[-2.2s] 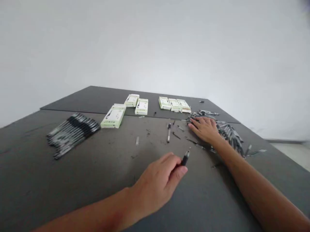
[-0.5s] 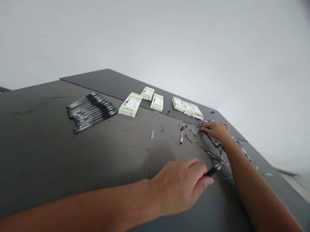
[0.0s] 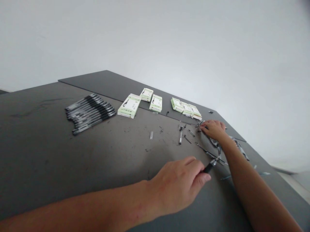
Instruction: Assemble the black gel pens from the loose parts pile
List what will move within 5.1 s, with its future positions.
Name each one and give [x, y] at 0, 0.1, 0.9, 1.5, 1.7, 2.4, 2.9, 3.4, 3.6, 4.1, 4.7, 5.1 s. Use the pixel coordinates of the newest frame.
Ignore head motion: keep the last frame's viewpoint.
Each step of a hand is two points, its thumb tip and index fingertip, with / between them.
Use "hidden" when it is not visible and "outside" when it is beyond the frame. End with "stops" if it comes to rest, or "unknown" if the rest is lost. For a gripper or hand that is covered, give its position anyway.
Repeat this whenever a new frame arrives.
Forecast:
black gel pen: [208, 168] [206, 163] [201, 154] [200, 158] [200, 159] [202, 163] [203, 168] [203, 165] [201, 162] [202, 159] [200, 159] [198, 154]
silver pen tip cone: hidden hidden [210, 146] [218, 150] [218, 152] [221, 158] [220, 164] [216, 162] [215, 158] [212, 151] [208, 142] [202, 138]
left hand: [208, 178]/[201, 180] [207, 173]/[201, 178] [201, 161]/[195, 170] [201, 164]/[194, 169] [201, 165]/[195, 170] [202, 169]/[197, 172] [203, 173]/[198, 177] [203, 171]/[198, 177] [203, 168]/[198, 177] [204, 161]/[198, 168] [201, 156]/[199, 161] [200, 154]/[197, 162]
right hand: [202, 126]/[200, 127] [204, 121]/[202, 122] [213, 150]/[204, 148] [225, 154]/[212, 150] [225, 155]/[213, 152] [229, 166]/[217, 159] [224, 166]/[220, 167] [224, 166]/[217, 164] [219, 161]/[217, 161] [213, 143]/[199, 149] [209, 147]/[195, 146] [207, 143]/[190, 143]

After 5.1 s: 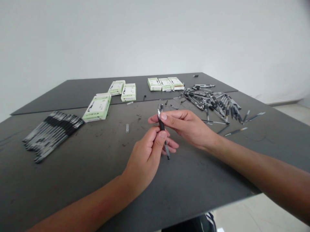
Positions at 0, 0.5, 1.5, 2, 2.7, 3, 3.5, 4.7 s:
black gel pen: [163, 131] [162, 130] [162, 130] [161, 129] [163, 131] [165, 133] [167, 135] [138, 128]
silver pen tip cone: [159, 113] [158, 112] [163, 111] [163, 112] [164, 116] [167, 118] [171, 121] [138, 111]
left hand: [166, 130]/[170, 139] [166, 130]/[169, 139] [164, 130]/[169, 136] [164, 131]/[169, 138] [166, 133]/[168, 138] [168, 134]/[170, 140] [171, 137]/[172, 144] [157, 125]/[143, 138]
right hand: [162, 117]/[150, 124] [163, 114]/[143, 119] [161, 114]/[153, 117] [163, 114]/[155, 116] [198, 87]/[198, 85] [194, 102]/[194, 101] [191, 103]/[194, 105] [159, 134]/[163, 134]

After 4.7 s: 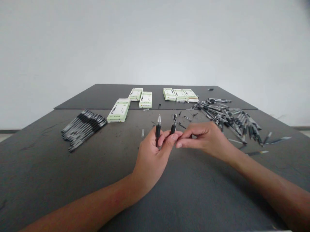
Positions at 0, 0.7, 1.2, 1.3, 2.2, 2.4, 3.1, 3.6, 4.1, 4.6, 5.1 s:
black gel pen: [157, 134] [162, 137] [166, 141] [164, 141] [165, 147] [167, 151] [169, 152] [168, 147] [168, 146] stops
silver pen tip cone: [159, 120] [164, 124] [169, 129] [167, 127] [166, 138] [169, 141] [171, 141] [170, 135] [171, 135] [171, 137] [168, 134]
black gel pen: [172, 132] [178, 137] [182, 144] [181, 143] [180, 151] [183, 155] [187, 155] [187, 151] [185, 149] [183, 149] [182, 151]
black ink refill: [175, 118] [183, 127] [235, 99] [225, 105] [220, 115] [223, 114] [227, 114] [196, 132] [187, 136] [185, 137] [183, 133]
left hand: [175, 134]/[161, 144] [182, 141]/[166, 149] [186, 148]/[168, 153] [184, 147]/[166, 153] [185, 153]/[169, 161] [187, 156]/[172, 164] [191, 160]/[173, 167] [191, 155]/[172, 160] [187, 153]/[169, 160] [186, 153]/[167, 161] [186, 150]/[170, 159]
right hand: [175, 142]/[178, 144] [185, 124]/[181, 122] [249, 76]/[240, 85] [230, 85]/[224, 93] [236, 93]/[229, 94] [240, 93]/[234, 93] [242, 96]/[239, 92] [197, 126]/[192, 122] [212, 99]/[204, 102] [210, 116]/[210, 115] [216, 119]/[215, 117]

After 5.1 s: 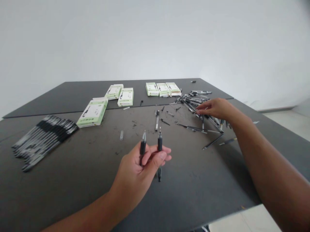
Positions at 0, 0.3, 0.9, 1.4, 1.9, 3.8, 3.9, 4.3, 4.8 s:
black gel pen: [142, 150] [140, 146] [140, 147] [144, 149] [156, 157] stops
silver pen tip cone: [144, 137] [140, 134] [141, 134] [148, 135] [163, 145] stops
black gel pen: [160, 153] [158, 150] [158, 151] [160, 154] [170, 159] [174, 161] stops
black ink refill: [160, 133] [158, 130] [158, 132] [162, 133] [178, 144] [182, 146] [182, 146] [183, 147] hidden
silver pen tip cone: hidden hidden hidden hidden [175, 124] hidden [185, 142] [186, 142] [181, 148]
left hand: [164, 151]/[147, 164] [163, 147]/[145, 161] [164, 148]/[146, 160] [164, 151]/[147, 163] [174, 165]/[165, 173] [175, 168]/[155, 177] [175, 168]/[155, 177] [176, 169]/[155, 178] [175, 167]/[161, 178]
right hand: [197, 112]/[197, 110] [202, 112]/[200, 111] [197, 115]/[196, 114] [196, 114]/[197, 115] [173, 132]/[171, 127] unknown

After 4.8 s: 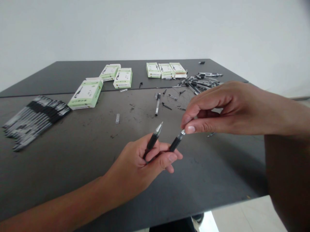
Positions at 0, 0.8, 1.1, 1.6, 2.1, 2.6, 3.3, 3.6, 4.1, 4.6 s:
black gel pen: [151, 143] [137, 134] [137, 134] [130, 134] [126, 132] [128, 134] [132, 133] [138, 135] [145, 139] [147, 141]
silver pen tip cone: [159, 128] [141, 119] [141, 120] [132, 121] [123, 118] [125, 120] [133, 119] [143, 121] [152, 127] [155, 129]
black gel pen: [173, 147] [156, 133] [152, 133] [152, 133] [153, 130] [154, 131] [155, 134] [158, 136] [161, 139] [163, 141]
silver pen tip cone: [183, 132] [161, 113] [154, 109] [154, 108] [151, 102] [152, 105] [154, 113] [159, 114] [166, 119] [169, 122]
left hand: [174, 154]/[157, 165] [162, 136]/[150, 147] [161, 135]/[153, 145] [158, 132]/[141, 148] [156, 131]/[134, 149] [157, 131]/[137, 149] [158, 133]/[136, 148] [160, 137]/[149, 149] [165, 141]/[166, 145] [167, 143]/[169, 146]
right hand: [190, 136]/[184, 132] [155, 117]/[155, 116] [147, 122]/[146, 116] [151, 110]/[143, 114] [148, 112]/[138, 114] [154, 109]/[135, 112] [210, 84]/[210, 84] [208, 93]/[208, 94] [207, 95]/[204, 92] [208, 95]/[203, 93]

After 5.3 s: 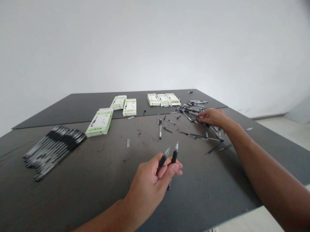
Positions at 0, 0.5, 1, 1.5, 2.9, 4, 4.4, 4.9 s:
black gel pen: [162, 162] [162, 161] [160, 159] [163, 161] [170, 167] [163, 155] [168, 161] [161, 158]
silver pen tip cone: [168, 151] [168, 151] [166, 147] [167, 148] [178, 152] [167, 142] [174, 149] [166, 145]
black gel pen: [173, 162] [174, 161] [172, 160] [177, 170] [183, 184] [176, 171] [179, 180] [174, 165]
silver pen tip cone: [177, 146] [177, 145] [176, 143] [183, 150] [191, 162] [180, 149] [187, 157] [178, 145]
clear pen cap with black clip: hidden hidden [183, 108] [177, 134] [178, 151] [177, 125] [172, 124] [167, 131]
left hand: [176, 163]/[178, 164] [176, 163]/[178, 166] [175, 161]/[176, 163] [184, 170]/[164, 177] [191, 184]/[173, 184] [185, 166]/[165, 169] [194, 176]/[169, 177] [180, 163]/[167, 174]
right hand: [200, 119]/[196, 117] [199, 119]/[197, 118] [185, 109]/[181, 110] [180, 138]/[173, 134] [181, 151]/[174, 146] [175, 123]/[174, 125] [173, 123]/[170, 124] [170, 122]/[163, 117]

